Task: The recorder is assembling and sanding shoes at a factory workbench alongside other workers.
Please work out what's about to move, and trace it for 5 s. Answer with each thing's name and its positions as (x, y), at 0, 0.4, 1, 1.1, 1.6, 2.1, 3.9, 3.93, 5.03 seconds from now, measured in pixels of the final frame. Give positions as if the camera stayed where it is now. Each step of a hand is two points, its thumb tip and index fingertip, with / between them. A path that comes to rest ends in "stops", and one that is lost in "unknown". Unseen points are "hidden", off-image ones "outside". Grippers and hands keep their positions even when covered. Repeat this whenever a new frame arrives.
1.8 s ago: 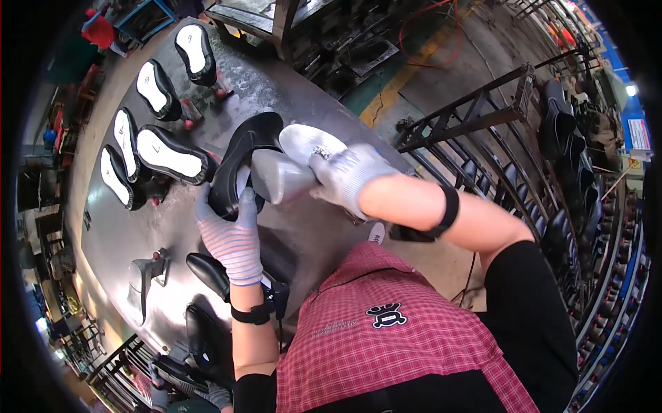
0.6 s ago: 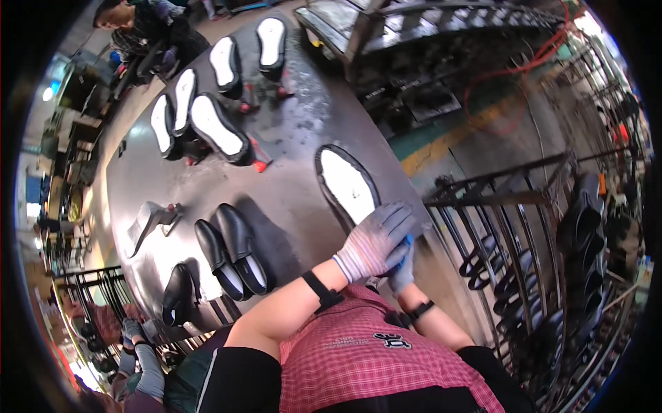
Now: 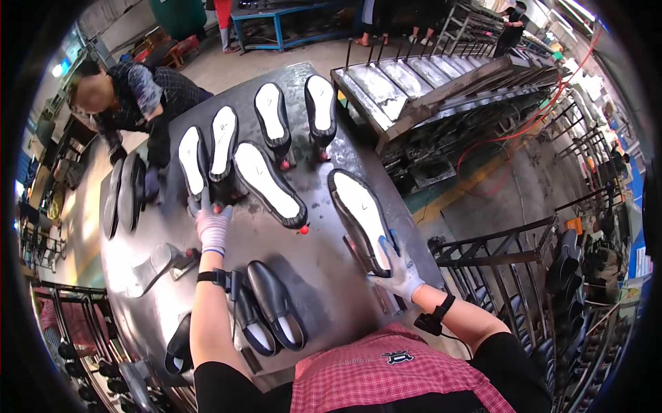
black leather shoe upper: (362, 219) (328, 194) (328, 194) (328, 194) (328, 194) (328, 194) (283, 170) (276, 169) (202, 146)
black shoe with white insole on last: (192, 162) (192, 160) (204, 122) (209, 111) (220, 91) (220, 97) stops
black shoe with white insole on last: (222, 141) (223, 141) (231, 117) (236, 106) (244, 86) stops
black shoe with white insole on last: (271, 117) (271, 117) (268, 109) (267, 108) (268, 94) (270, 94) (271, 82) stops
black shoe with white insole on last: (321, 107) (321, 107) (301, 87) (298, 84) (295, 81) (298, 67) stops
metal shoe last: hidden hidden hidden hidden hidden hidden (149, 256) (149, 256) (176, 258)
metal shoe last: hidden hidden hidden hidden hidden hidden (160, 277) (160, 277) (192, 295)
left hand: (230, 210)/(206, 187) (227, 193)/(204, 171) (233, 161)/(217, 138) (237, 145)/(221, 124) (252, 113)/(244, 85) (262, 107)/(264, 89) (204, 181)/(181, 164) (208, 192)/(183, 177) (197, 303)/(204, 289)
right hand: (371, 280)/(382, 237) (333, 160)/(346, 132) unknown

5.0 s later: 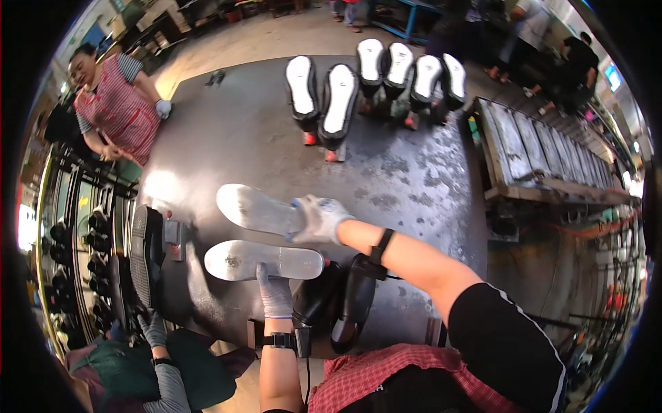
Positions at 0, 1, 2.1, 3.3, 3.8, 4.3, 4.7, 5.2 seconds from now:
black leather shoe upper: (355, 301) (355, 301) (435, 258) (455, 315) (460, 250) (438, 151) stops
black leather shoe upper: (317, 296) (317, 296) (317, 296) (317, 296) (317, 296) (317, 296) (320, 296) (352, 287)
metal shoe last: (261, 211) (465, 324) (481, 313) hidden hidden hidden hidden hidden
metal shoe last: (264, 261) hidden (310, 281) (310, 281) (295, 265) (416, 272) (471, 297) (462, 298)
left hand: (257, 265)/(265, 249) (375, 346)/(361, 339) (432, 286)/(401, 257) (455, 347)/(465, 331) (265, 262)/(281, 248) (384, 304)/(374, 285) (297, 320)/(278, 314) (346, 315)/(340, 307)
right hand: (295, 242)/(299, 202) (430, 350)/(463, 323) (456, 336)/(465, 323) (448, 345)/(454, 335) (443, 300)/(461, 275) (436, 301)/(445, 255) (450, 320)/(485, 289) (435, 335)/(434, 332)

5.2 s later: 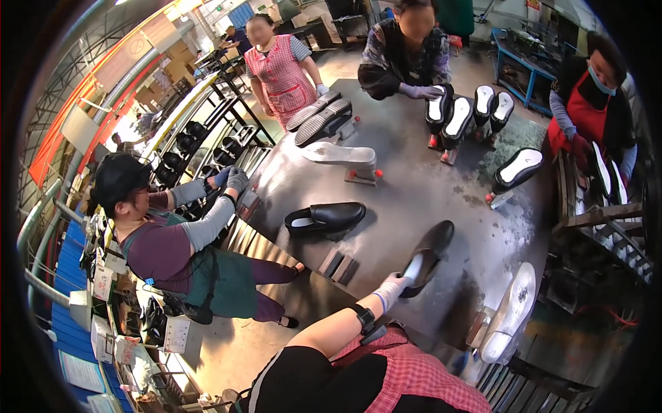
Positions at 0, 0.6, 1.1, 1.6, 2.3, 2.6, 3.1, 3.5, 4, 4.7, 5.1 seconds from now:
black leather shoe upper: (426, 258) (495, 250) (537, 248) (504, 303) (514, 298) (529, 243) (538, 190) stops
metal shoe last: (509, 312) (524, 296) (529, 293) hidden hidden hidden hidden hidden hidden hidden hidden
metal shoe last: hidden hidden hidden hidden (326, 176) (347, 182) (387, 209) (486, 240) (520, 301) (509, 316) (509, 316)
left hand: (411, 280)/(408, 277) (471, 253)/(457, 242) (548, 245)/(548, 244) (504, 353)/(506, 343) (396, 225)/(373, 215) (338, 182)/(339, 189) (383, 212)/(388, 217) (496, 259)/(491, 250) (500, 302)/(498, 310) (415, 400)/(420, 393) outside
right hand: (470, 350)/(470, 350) (490, 328)/(500, 324) (522, 277)/(523, 286) (469, 357)/(485, 360) (476, 346)/(501, 331) (508, 285)/(530, 266) (461, 258)/(474, 222) (490, 297)/(507, 260) (474, 336)/(507, 319) outside outside

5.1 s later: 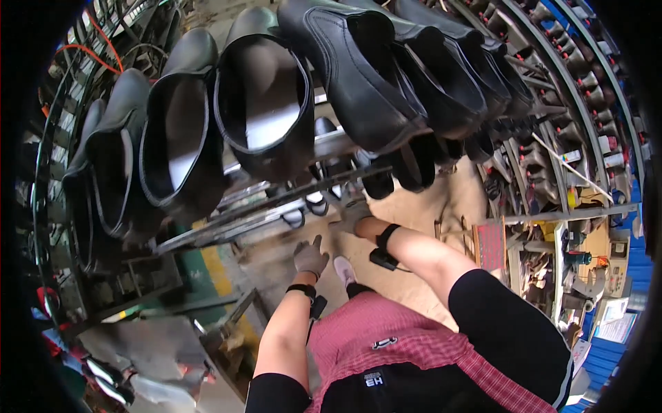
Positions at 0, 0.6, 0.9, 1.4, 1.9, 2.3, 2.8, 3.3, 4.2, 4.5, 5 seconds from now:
metal shoe last: (163, 391) (163, 391) (163, 391) (163, 391) (163, 391) (168, 372) (168, 374) (137, 399) hidden hidden hidden
black leather shoe upper: hidden hidden (276, 205) (256, 393) (216, 402) (221, 405) outside (145, 398) (177, 361) (167, 367) (149, 364)
black leather shoe upper: hidden hidden (294, 188) (242, 403) (196, 397) stops
black leather shoe upper: hidden (312, 223) (314, 310) outside outside stops
black leather shoe upper: hidden (289, 228) (296, 323) outside outside stops
left hand: (326, 255)/(317, 235) (323, 239)/(308, 236) (330, 324)/(330, 335) outside outside (247, 403)/(261, 392) outside outside (183, 364)/(182, 359) (173, 387)/(151, 383) outside
right hand: (330, 228)/(324, 193) (317, 215)/(324, 196) (303, 249)/(311, 223) (285, 403)/(285, 389) outside/(229, 405) (226, 365)/(224, 340) (222, 361)/(218, 349) (156, 398)/(152, 391) (221, 334)/(219, 318) (201, 345)/(195, 323) (186, 365)/(152, 355)

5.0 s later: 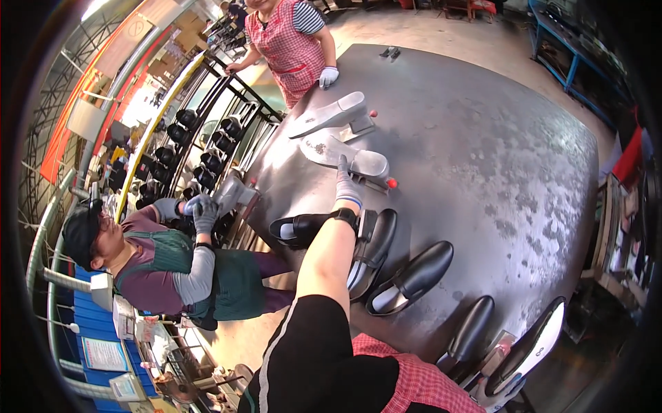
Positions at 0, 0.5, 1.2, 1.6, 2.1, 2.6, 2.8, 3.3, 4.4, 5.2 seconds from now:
metal shoe last: (343, 155) (406, 175) (528, 288) (524, 343) (510, 355) (496, 356) (497, 358) (530, 360) hidden hidden
black leather shoe upper: (528, 346) (568, 217) (568, 195) (568, 195) (568, 195) (568, 195) (568, 195) (568, 195) (568, 195) hidden
black leather shoe upper: (468, 333) (468, 333) (470, 331) (456, 318) (454, 315) (484, 321) (499, 320) (540, 314) (506, 360) (558, 247)
left hand: (342, 154)/(345, 159) (412, 175)/(429, 182) (464, 349)/(468, 346) (441, 325)/(439, 296) (424, 334)/(420, 323) (448, 334)/(445, 303) (464, 328)/(464, 305) (518, 322)/(517, 284) (477, 411)/(487, 400) (420, 158)/(423, 157)
right hand: (487, 375)/(521, 374) (551, 260)/(578, 236) (513, 342)/(546, 306) (486, 380)/(523, 367) (466, 379)/(461, 378) (444, 387)/(453, 385) (450, 388)/(456, 384) (503, 366)/(516, 357) (466, 395)/(472, 387) (517, 296)/(540, 282)

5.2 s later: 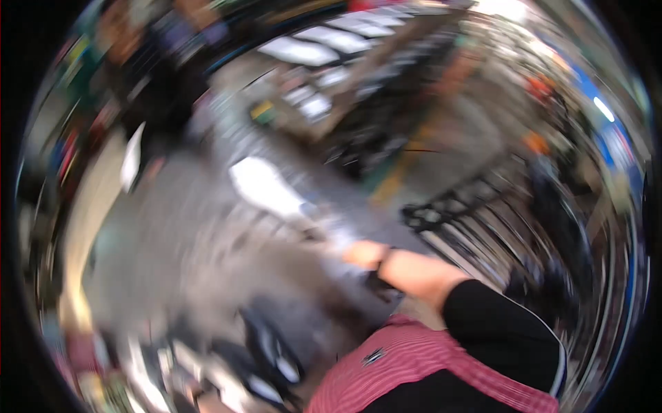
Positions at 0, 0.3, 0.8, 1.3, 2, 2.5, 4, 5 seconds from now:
metal shoe last: hidden hidden hidden (302, 240) (370, 245) (385, 244) (373, 250) (378, 270)
black leather shoe upper: (269, 191) (211, 107) (211, 107) (211, 107) hidden hidden hidden hidden
black leather shoe upper: (272, 346) hidden hidden hidden (301, 347) (295, 341) (311, 333) hidden
black leather shoe upper: (246, 372) (246, 372) (246, 372) (246, 372) (246, 372) (246, 372) (227, 281) (369, 236)
left hand: (172, 297)/(174, 291) (202, 204)/(205, 201) (230, 213)/(237, 208) (329, 226)/(340, 221) (311, 357)/(326, 362) (284, 373)/(288, 372) (227, 319)/(218, 309) (387, 230)/(393, 228)
right hand: (305, 243)/(298, 215) (281, 240)/(279, 205) (249, 312)/(230, 284) (353, 272)/(333, 231) (396, 299)/(394, 289) (400, 285)/(403, 271) (395, 306)/(394, 293) (403, 272)/(402, 260)

